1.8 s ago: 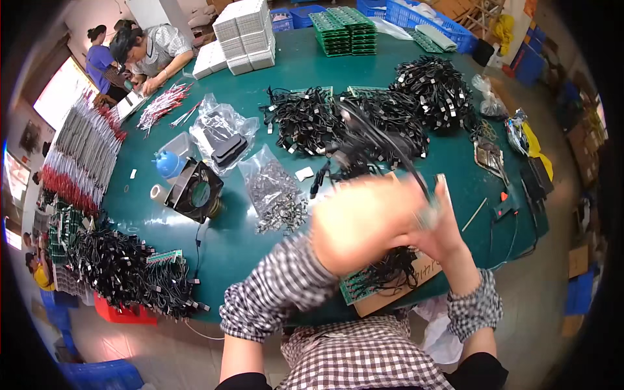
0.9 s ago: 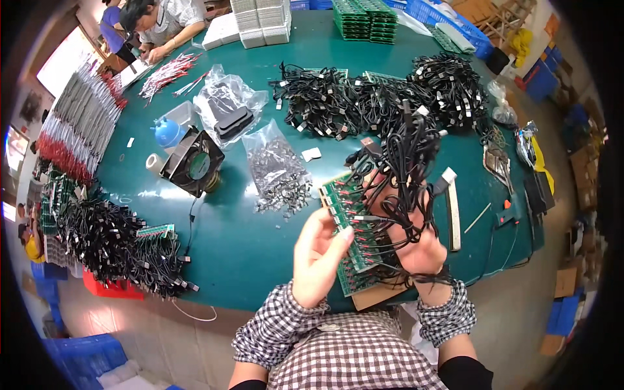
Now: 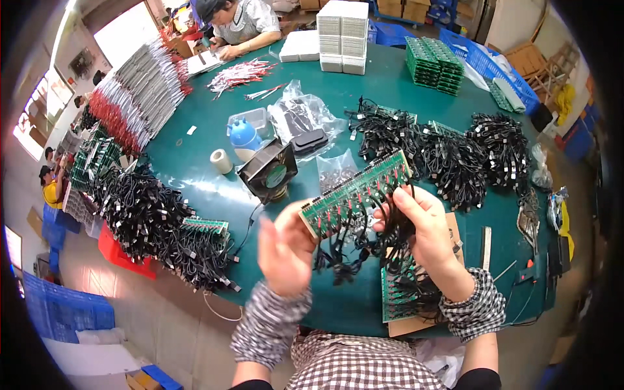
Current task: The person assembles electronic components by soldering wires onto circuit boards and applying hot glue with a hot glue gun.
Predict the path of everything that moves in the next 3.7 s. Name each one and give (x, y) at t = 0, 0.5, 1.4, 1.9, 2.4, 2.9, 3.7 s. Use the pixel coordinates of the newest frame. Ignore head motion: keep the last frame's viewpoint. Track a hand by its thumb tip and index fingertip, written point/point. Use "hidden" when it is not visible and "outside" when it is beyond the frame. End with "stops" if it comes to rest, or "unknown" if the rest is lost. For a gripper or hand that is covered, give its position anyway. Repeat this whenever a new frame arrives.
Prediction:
green circuit board with black USB cables: (363, 210) (283, 273) (195, 235) stops
left hand: (255, 215)/(319, 197) (234, 278)/(242, 264) (215, 251)/(202, 227) (388, 284)/(384, 283) stops
right hand: (402, 191)/(388, 198) (399, 248)/(379, 218) (434, 278)/(445, 254) (407, 273)/(414, 249) (421, 291)/(424, 276) (413, 278)/(415, 260) (437, 287)/(440, 272)

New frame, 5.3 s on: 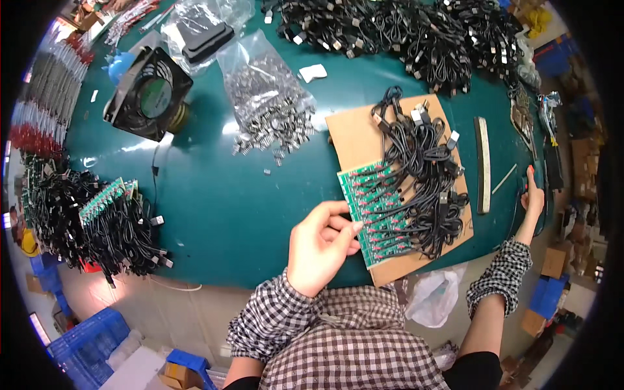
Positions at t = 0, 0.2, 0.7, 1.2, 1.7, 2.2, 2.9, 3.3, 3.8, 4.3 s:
teal soldering gun with orange trigger: (534, 177) (541, 181) (549, 195) (560, 217) (573, 255) (532, 244) (481, 221) (440, 223) (420, 232) (467, 210)
small black pin connector: hidden hidden hidden hidden hidden hidden (371, 233) (378, 256) (368, 253) (341, 190)
left hand: (360, 226)/(351, 211) (342, 220)/(337, 205) (273, 125)/(274, 119) (273, 114)/(270, 89) (276, 130)/(278, 119) (279, 134)/(276, 131) (352, 237)/(353, 223) (369, 268)/(363, 250) (358, 264)/(360, 252) (338, 200)/(338, 198)

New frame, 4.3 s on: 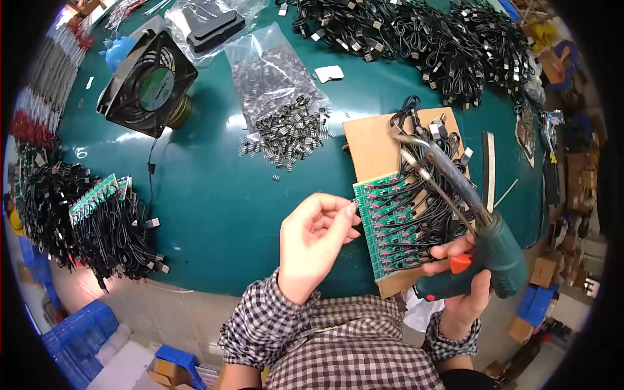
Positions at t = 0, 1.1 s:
teal soldering gun with orange trigger: (488, 236) (451, 265)
left hand: (352, 212)/(351, 209) (351, 197)/(352, 199)
right hand: (488, 276)/(461, 235) (440, 294)/(426, 280)

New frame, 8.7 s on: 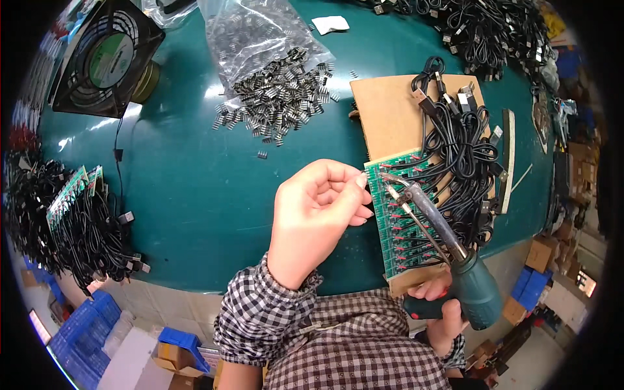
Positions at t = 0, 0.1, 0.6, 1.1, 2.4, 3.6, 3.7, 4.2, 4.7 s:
teal soldering gun with orange trigger: (467, 270) (467, 270) (485, 265) (485, 255) (455, 244) (464, 272) stops
small black pin connector: (262, 155) (262, 155) (262, 155) hidden (400, 286) (365, 188) stops
left hand: (361, 176)/(362, 179) (361, 176)/(362, 179) (317, 196)/(315, 181) (265, 174)/(259, 169) (382, 296)/(387, 289) (363, 192)/(362, 191) stops
right hand: (450, 302)/(441, 262) (451, 303)/(441, 266) (475, 302)/(458, 255) (478, 297)/(459, 249) (400, 280)/(421, 252) (453, 306)/(440, 268) (452, 305)/(437, 271) (448, 306)/(434, 280) (448, 305)/(434, 287)

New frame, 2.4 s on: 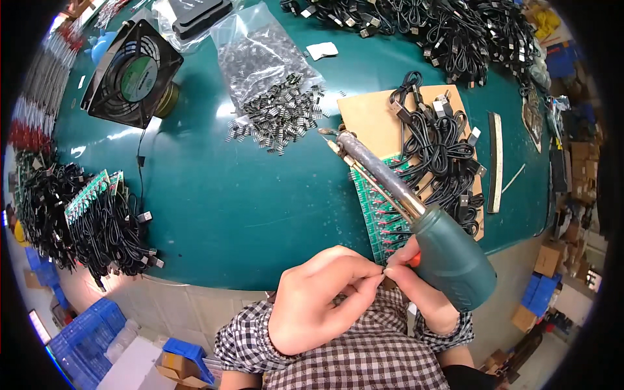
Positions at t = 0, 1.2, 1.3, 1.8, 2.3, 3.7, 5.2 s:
teal soldering gun with orange trigger: (436, 234) (450, 263) (448, 261) (450, 265) (450, 264) (445, 261) (443, 263)
small black pin connector: (384, 270) (355, 189) stops
left hand: (369, 281)/(374, 274) (351, 192)/(352, 193) stops
right hand: (388, 270)/(404, 242) (440, 294)/(429, 262) (439, 293)/(427, 266) (436, 294)/(424, 274) (436, 294)/(425, 280) (421, 294)/(432, 260) (431, 291)/(419, 284)

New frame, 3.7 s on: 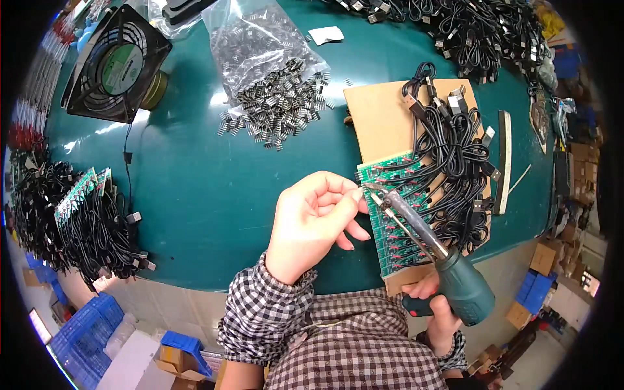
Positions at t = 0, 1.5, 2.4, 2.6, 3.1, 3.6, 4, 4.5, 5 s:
teal soldering gun with orange trigger: (452, 267) (452, 270) (457, 276) (457, 275) (454, 272) (467, 272) (474, 271) (476, 268) (467, 240)
small black pin connector: hidden hidden hidden hidden hidden hidden hidden (342, 200) (406, 274)
left hand: (359, 193)/(359, 193) (358, 192)/(358, 194) (357, 192)/(357, 194) (359, 191)/(358, 193) (360, 191)/(359, 193) (357, 192)/(358, 192) (278, 152)/(267, 147) (341, 204)/(335, 197) (391, 284)/(403, 266)
right hand: (427, 301)/(439, 265) (439, 300)/(425, 290) (441, 307)/(424, 294) (444, 303)/(425, 292) (440, 303)/(426, 290) (453, 304)/(440, 268) (463, 304)/(445, 273) (466, 306)/(445, 275) (415, 279)/(430, 252)

